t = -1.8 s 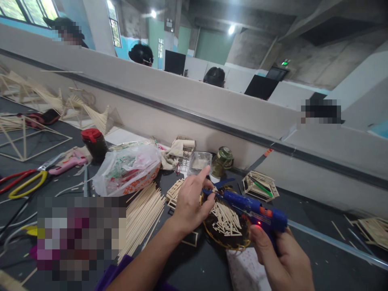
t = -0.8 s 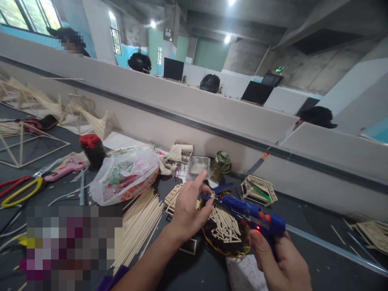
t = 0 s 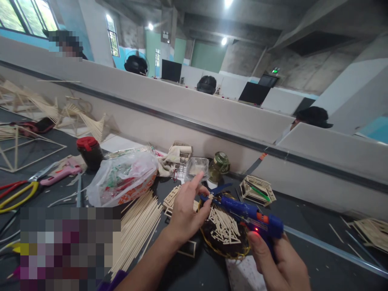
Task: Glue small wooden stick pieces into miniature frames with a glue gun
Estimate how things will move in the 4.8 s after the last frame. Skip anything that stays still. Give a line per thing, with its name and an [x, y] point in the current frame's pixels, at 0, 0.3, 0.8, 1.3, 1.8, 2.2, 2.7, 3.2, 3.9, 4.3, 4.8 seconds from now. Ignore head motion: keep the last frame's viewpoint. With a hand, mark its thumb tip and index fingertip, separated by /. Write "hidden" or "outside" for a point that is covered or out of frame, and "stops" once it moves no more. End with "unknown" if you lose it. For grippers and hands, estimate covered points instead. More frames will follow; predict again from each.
blue hot glue gun: [255, 217] [256, 218] [256, 218] [256, 218] [257, 219] [255, 218] [288, 244] outside outside [274, 277] [287, 288]
small glued wooden stick piece: [210, 197] [211, 197] [210, 196] [210, 196] [210, 195] [211, 194] [205, 197] [205, 213] [206, 231] [217, 264] [223, 269]
left hand: [207, 201]/[202, 174] [208, 201]/[202, 174] [208, 200]/[201, 173] [208, 200]/[201, 173] [208, 199]/[198, 171] [210, 197]/[197, 170] [203, 196]/[205, 194] [202, 210]/[204, 209] [204, 230]/[204, 226] [216, 262]/[214, 258] [223, 269]/[220, 260]
right hand: [252, 233]/[250, 227] [253, 232]/[250, 228] [252, 233]/[250, 235] [251, 234]/[249, 232] [252, 234]/[248, 233] [252, 236]/[248, 232] [287, 265]/[289, 248] outside outside [287, 286]/outside outside/[296, 287]

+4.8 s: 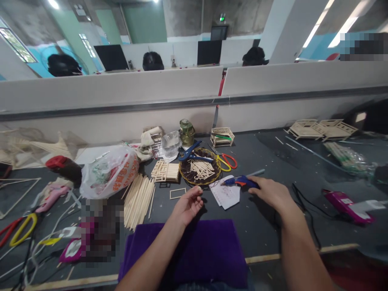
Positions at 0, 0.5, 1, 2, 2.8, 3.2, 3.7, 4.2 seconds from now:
small glued wooden stick piece: [200, 190] [198, 189] [197, 193] [211, 192] [213, 194] [212, 194] [199, 196] [197, 196]
left hand: [199, 190]/[198, 188] [198, 191]/[195, 186] [199, 194]/[194, 187] [214, 193]/[209, 192] [216, 196]/[211, 194] [214, 196]/[212, 194] [200, 196]/[200, 195] [199, 196]/[198, 195]
right hand: [251, 188]/[248, 180] [249, 196]/[249, 188] [231, 193]/[231, 189] [222, 195]/[220, 195] [217, 196]/[215, 197] [225, 195]/[225, 197] [227, 194]/[228, 198] [233, 194]/[233, 197]

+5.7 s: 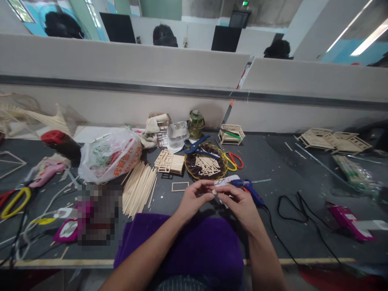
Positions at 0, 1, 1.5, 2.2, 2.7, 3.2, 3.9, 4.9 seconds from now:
small glued wooden stick piece: [214, 192] [204, 184] [202, 184] [199, 181] [193, 180] [193, 180] [187, 181] [169, 161]
left hand: [215, 196]/[215, 184] [203, 187]/[202, 183] [202, 188]/[199, 182] [197, 184]/[195, 181] [189, 180]/[189, 178] [187, 180]/[188, 177] [186, 180]/[187, 178] [171, 166]/[174, 165]
right hand: [219, 195]/[216, 191] [210, 198]/[203, 184] [214, 197]/[209, 197] [209, 183]/[205, 184] [195, 184]/[193, 179] [201, 181]/[198, 184] [189, 183]/[188, 185] [191, 195]/[186, 192]

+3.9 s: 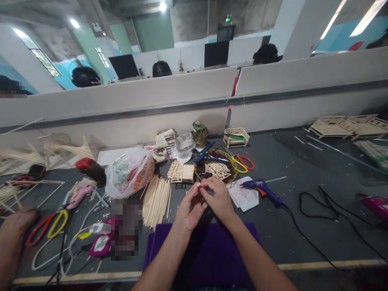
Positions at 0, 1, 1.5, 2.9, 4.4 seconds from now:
small glued wooden stick piece: [199, 186] [180, 170] [184, 167] hidden hidden
left hand: [198, 186]/[199, 184] [183, 175]/[186, 174] [187, 171]/[190, 171] [188, 183]/[182, 174] [201, 193]/[207, 189]
right hand: [202, 188]/[201, 190] [206, 201]/[201, 198] [199, 212]/[194, 212] [213, 186]/[211, 186] [203, 172]/[204, 174]

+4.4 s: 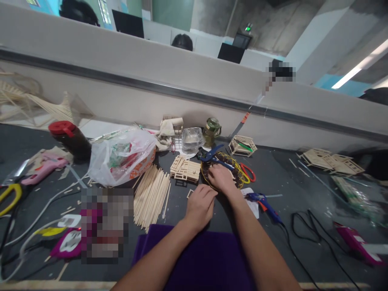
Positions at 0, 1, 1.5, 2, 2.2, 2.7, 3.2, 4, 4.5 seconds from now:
blue hot glue gun: [261, 200] hidden hidden [266, 199] [274, 197] [231, 182] [228, 190] stops
short wooden stick: hidden [208, 202] [205, 196] [200, 185] [199, 181] [199, 177] [196, 178] [199, 181] [199, 181]
left hand: [214, 198]/[220, 195] [209, 197]/[210, 198] [205, 188]/[209, 190] [203, 187]/[202, 184] [201, 186]/[200, 180] [199, 181]/[197, 176] [195, 181]/[193, 177] [199, 183]/[198, 179] [199, 183]/[197, 179]

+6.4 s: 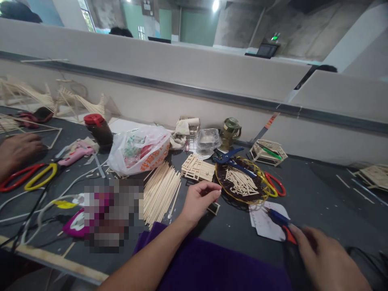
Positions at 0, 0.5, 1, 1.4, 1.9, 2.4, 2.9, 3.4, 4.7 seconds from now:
blue hot glue gun: [297, 221] [294, 226] [291, 232] stops
short wooden stick: [220, 189] [215, 188] [214, 187] [215, 188] [215, 188] [217, 186] [219, 191] [219, 192] [212, 182]
short wooden stick: hidden hidden [232, 185] [231, 191] [230, 191] [225, 190] [222, 192] [221, 191] [214, 184]
left hand: [223, 191]/[222, 189] [218, 191]/[218, 188] [217, 189]/[217, 187] [218, 189]/[217, 187] [219, 190]/[217, 186] [220, 190]/[219, 186] [222, 193]/[222, 189] [222, 193]/[222, 189] [214, 185]/[213, 181]

